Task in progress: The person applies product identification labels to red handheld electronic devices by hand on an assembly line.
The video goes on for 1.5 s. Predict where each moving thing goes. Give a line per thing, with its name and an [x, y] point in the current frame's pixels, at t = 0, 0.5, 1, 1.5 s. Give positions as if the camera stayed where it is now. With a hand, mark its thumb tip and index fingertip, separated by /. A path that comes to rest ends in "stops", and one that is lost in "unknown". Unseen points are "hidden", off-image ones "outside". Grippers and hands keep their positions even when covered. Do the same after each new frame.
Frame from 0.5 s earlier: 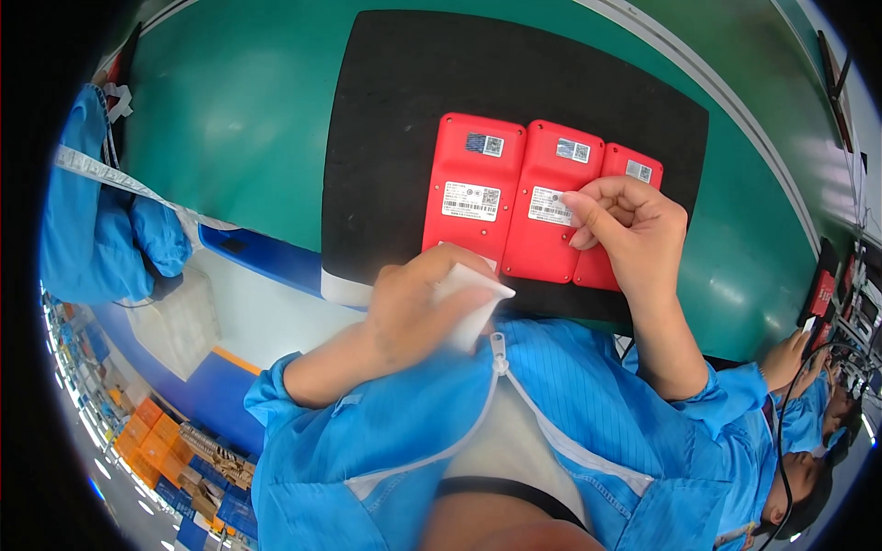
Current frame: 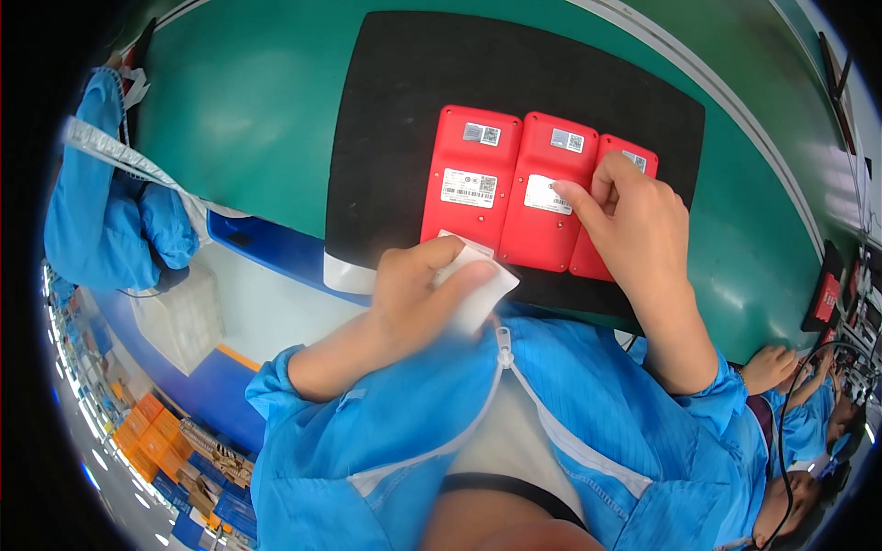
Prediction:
white wiping cloth: [477, 287] [501, 294] [508, 291] [194, 327]
long white label backing strip: [345, 275] [360, 278] [371, 272] [303, 261]
left hand: [486, 267]/[489, 276] [513, 294]/[514, 282] [517, 293]/[520, 280] [187, 332]/[196, 314]
right hand: [571, 193]/[603, 198] [639, 204]/[639, 206] [623, 203]/[627, 206] [570, 163]/[588, 140]

